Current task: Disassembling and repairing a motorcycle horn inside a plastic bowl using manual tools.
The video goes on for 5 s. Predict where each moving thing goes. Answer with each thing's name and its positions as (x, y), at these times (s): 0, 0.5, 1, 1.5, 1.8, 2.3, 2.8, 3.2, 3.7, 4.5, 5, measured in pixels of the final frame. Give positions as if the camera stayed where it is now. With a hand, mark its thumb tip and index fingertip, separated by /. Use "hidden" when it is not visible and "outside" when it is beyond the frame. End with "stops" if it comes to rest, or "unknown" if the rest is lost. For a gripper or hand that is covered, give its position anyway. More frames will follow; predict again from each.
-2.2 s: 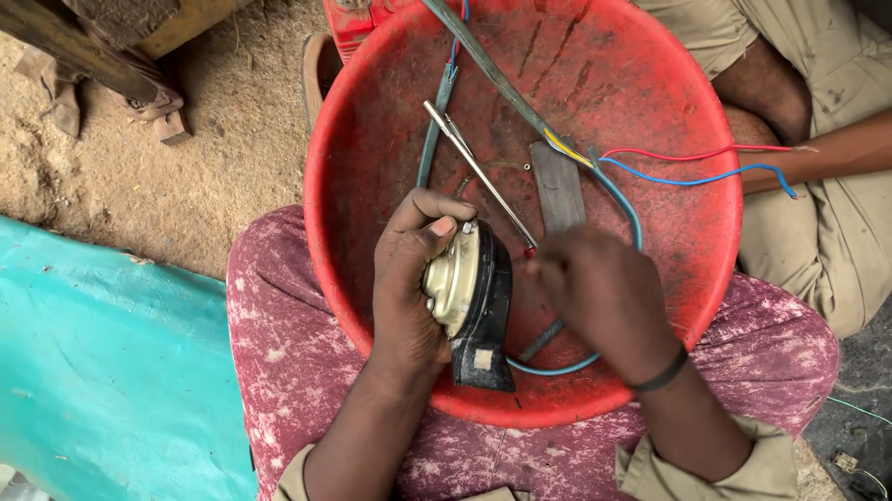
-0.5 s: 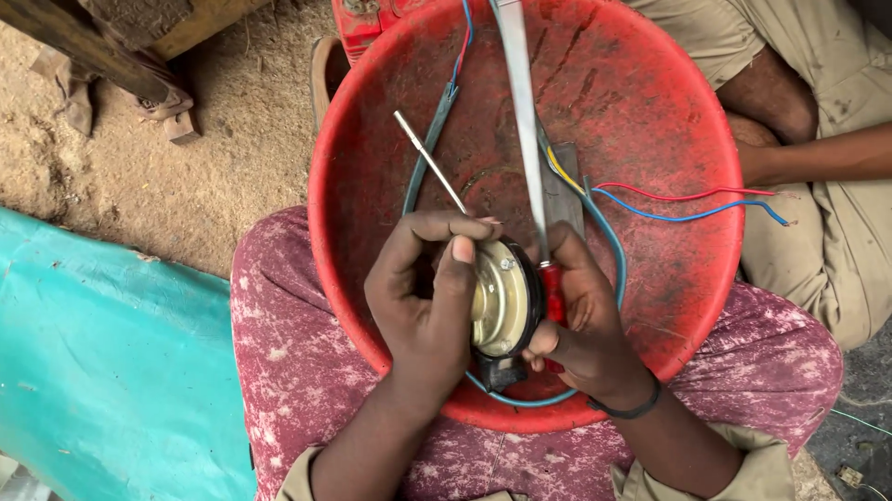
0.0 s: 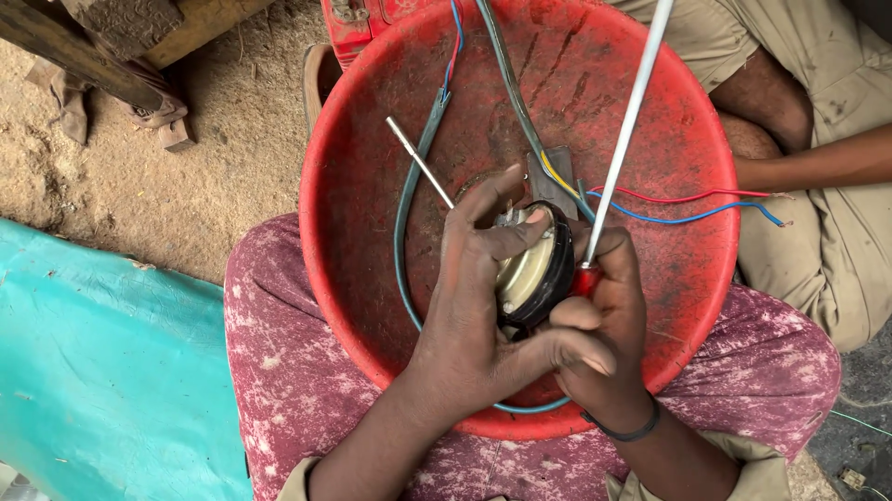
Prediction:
black and brass motorcycle horn: (532, 267) (395, 231) (325, 213) (331, 214) stops
long red-handled screwdriver: (608, 195) (580, 241) (507, 293) (503, 287) (501, 291) (509, 287) (509, 286) (504, 290) (503, 291) (506, 287) (498, 284)
left hand: (601, 367)/(529, 226) (460, 249)/(388, 188) (367, 208)/(319, 161) (371, 214)/(330, 168) (375, 211)/(334, 166) stops
right hand: (550, 296)/(566, 264) (608, 334)/(613, 269) (588, 351)/(587, 302) (597, 339)/(573, 308) (599, 338)/(570, 314) (586, 346)/(586, 299) (591, 336)/(596, 293) (576, 336)/(588, 302) (581, 327)/(602, 292) (583, 326)/(575, 294) (568, 333)/(583, 300)

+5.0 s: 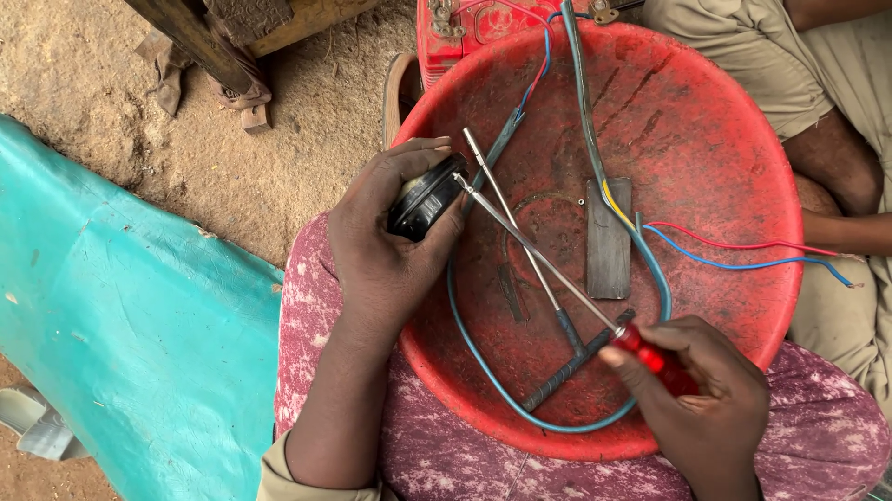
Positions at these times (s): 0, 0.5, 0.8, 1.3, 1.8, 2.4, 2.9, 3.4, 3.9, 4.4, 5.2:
black and brass motorcycle horn: (426, 198) (431, 200) (432, 199) (431, 193) (438, 202) (511, 233) (498, 231) (498, 235) (496, 233) (496, 236) (486, 232)
long red-handled screwdriver: (574, 288) (577, 290) (582, 284) (566, 286) (584, 291) (614, 350) (616, 349) (615, 346) (598, 347) (610, 354) (587, 358)
left hand: (462, 200)/(438, 160) (463, 202)/(443, 161) (464, 200)/(441, 160) (462, 199)/(441, 164) (474, 204)/(449, 169) (545, 249)/(535, 206) (532, 243)/(522, 200) (530, 247)/(522, 203) (528, 247)/(524, 204) (531, 251)/(526, 205) (517, 242)/(512, 195)
right hand: (622, 356)/(640, 325) (625, 348)/(641, 319) (642, 344)/(643, 320) (619, 350)/(631, 319) (640, 357)/(649, 328) (647, 419)/(672, 390) (650, 411)/(678, 383) (665, 412)/(675, 385) (640, 416)/(649, 388) (640, 427)/(666, 395) (638, 445)/(639, 407)

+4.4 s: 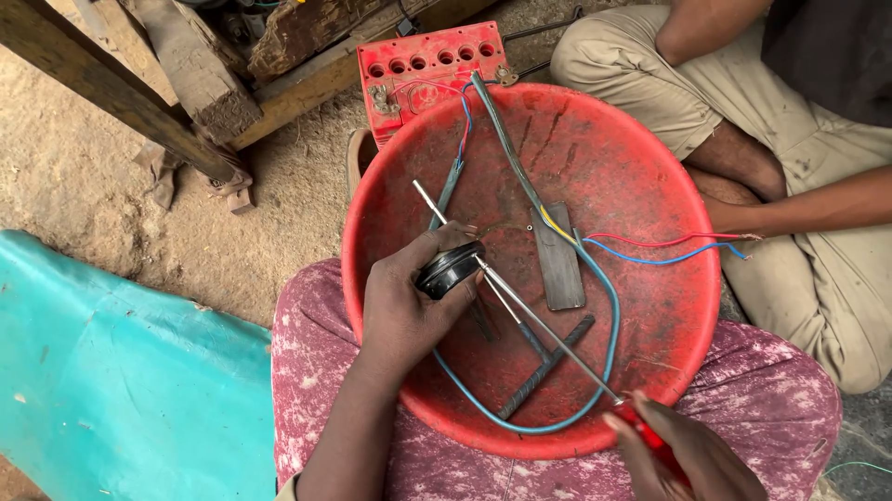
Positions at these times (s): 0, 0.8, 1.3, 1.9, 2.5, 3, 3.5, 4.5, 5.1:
black and brass motorcycle horn: (450, 269) (440, 266) (443, 263) (447, 265) (446, 271) (453, 270) (483, 302) (545, 321) (447, 270)
long red-handled screwdriver: (580, 363) (565, 372) (557, 366) (571, 374) (570, 374) (563, 376) (608, 247) (678, 234) (552, 259)
left hand: (481, 277)/(471, 239) (467, 271)/(456, 232) (469, 274)/(458, 231) (471, 274)/(462, 236) (466, 279)/(458, 240) (476, 285)/(469, 253) (511, 334)/(509, 278) (561, 359)/(537, 298) (482, 271)/(440, 241)
right hand: (617, 428)/(636, 394) (622, 447)/(620, 411) (598, 437)/(590, 395) (615, 441)/(613, 390) (623, 427)/(607, 390) (626, 440)/(584, 406) (572, 352)/(596, 318) (584, 322)/(628, 292) (569, 336)/(577, 298)

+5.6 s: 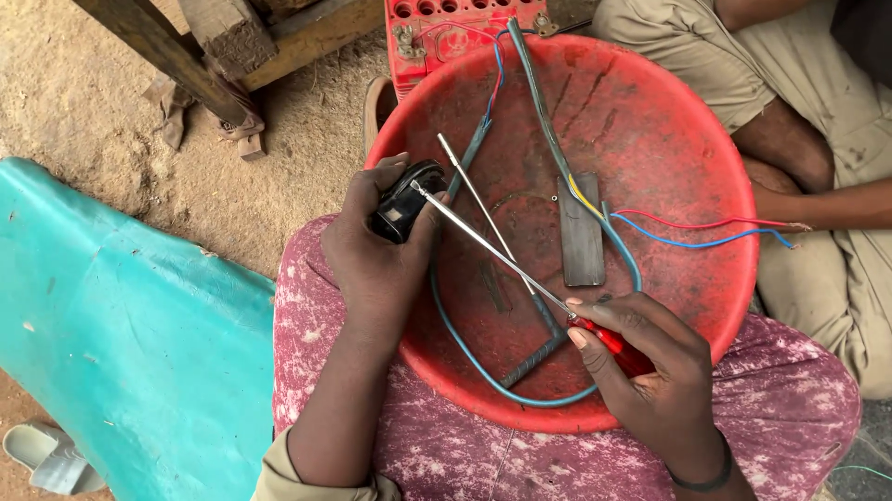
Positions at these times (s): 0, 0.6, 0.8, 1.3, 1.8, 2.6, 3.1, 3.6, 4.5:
black and brass motorcycle horn: (407, 200) (410, 203) (412, 204) (417, 205) (417, 205) (420, 212) (423, 214) (431, 216) (435, 219)
left hand: (441, 197)/(401, 170) (442, 200)/(404, 172) (442, 201)/(405, 172) (444, 207)/(414, 169) (445, 204)/(415, 170) (444, 215)/(419, 177) (444, 218)/(421, 180) (446, 226)/(428, 184) (451, 228)/(438, 197)
right hand: (577, 334)/(581, 300) (580, 340)/(581, 310) (577, 341)/(578, 312) (581, 337)/(585, 302) (599, 338)/(599, 302) (568, 356)/(562, 317) (587, 351)/(574, 321) (596, 347)/(582, 318) (572, 368)/(557, 332)

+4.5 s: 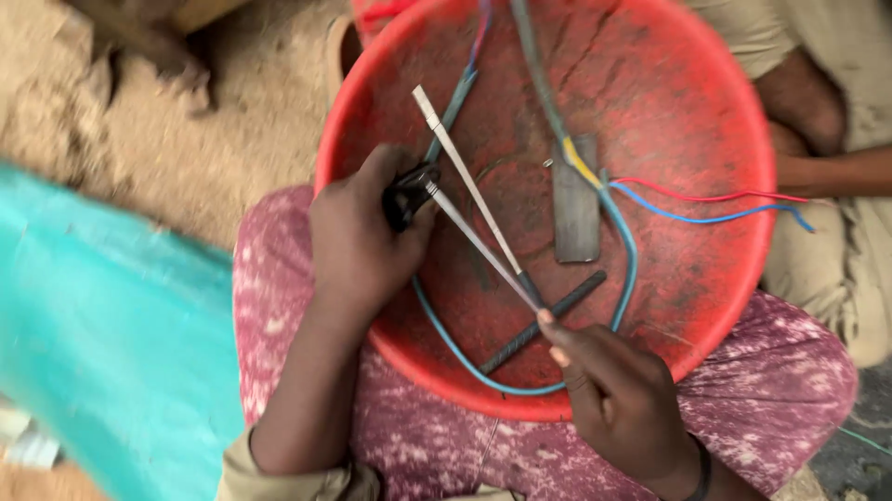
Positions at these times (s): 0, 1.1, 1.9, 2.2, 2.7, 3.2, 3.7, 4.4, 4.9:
black and brass motorcycle horn: (410, 195) (385, 183) (406, 171) (441, 196) (468, 219) (469, 219) (463, 210) (479, 234) (473, 248)
long red-handled screwdriver: (516, 285) (542, 233) stops
flat grey rectangular plate: (576, 199) (560, 154) (614, 127) (609, 146) (603, 175) stops
left hand: (429, 204)/(412, 169) (424, 177)/(387, 151) (338, 173)/(364, 144) (370, 184)/(421, 162) (436, 213)/(482, 202) (449, 214)/(476, 194) (454, 219)/(459, 181) (477, 254)/(486, 219) (487, 258)/(474, 218)
right hand: (565, 355)/(549, 318) (537, 213)/(538, 182) (557, 185)/(554, 181) (555, 178)/(556, 171) (514, 244)/(517, 217) (519, 244)/(523, 220) (493, 273)/(515, 213) (499, 264)/(506, 230) (513, 242)/(521, 190)

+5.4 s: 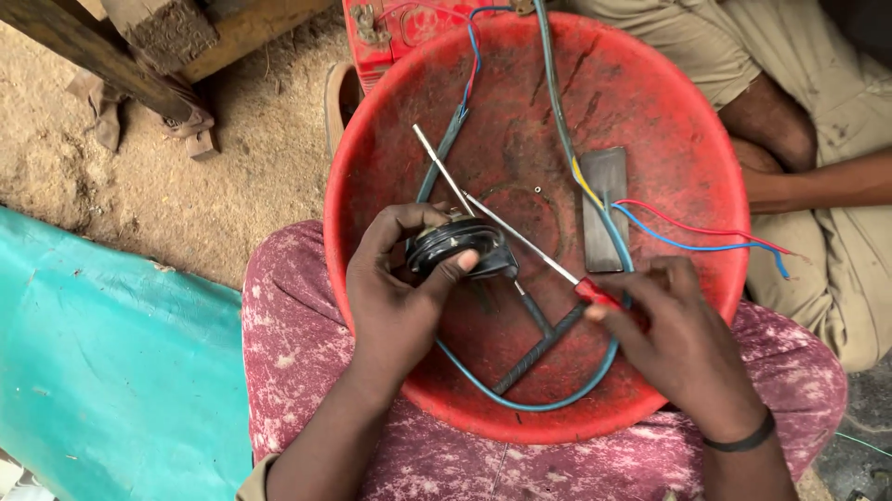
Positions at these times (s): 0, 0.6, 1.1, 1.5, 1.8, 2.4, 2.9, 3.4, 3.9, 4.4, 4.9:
black and brass motorcycle horn: (460, 250) (440, 238) (445, 236) (445, 238) (448, 239) (452, 246) (462, 244) (470, 241) (470, 248) (476, 253) (482, 259)
long red-handled screwdriver: (560, 271) (565, 342) (554, 353) (555, 353) (556, 346) (555, 354) (571, 353) (576, 360) (570, 356) (571, 360) (580, 362)
left hand: (476, 255)/(445, 223) (451, 237)/(418, 217) (453, 241)/(428, 219) (453, 240)/(429, 219) (453, 244)/(435, 217) (468, 248)/(445, 223) (474, 254)/(459, 224) (479, 255)/(464, 228) (478, 260)/(467, 233) (481, 263)/(468, 235) (485, 269)/(475, 238)
right hand: (598, 309)/(604, 276) (623, 417)/(634, 374) (590, 420)/(600, 389) (588, 417)/(598, 386) (602, 411)/(618, 374) (594, 422)/(618, 401) (626, 411)/(633, 389) (633, 414)/(644, 399) (621, 434)/(638, 396) (615, 438)/(640, 379) (646, 414)/(631, 392)

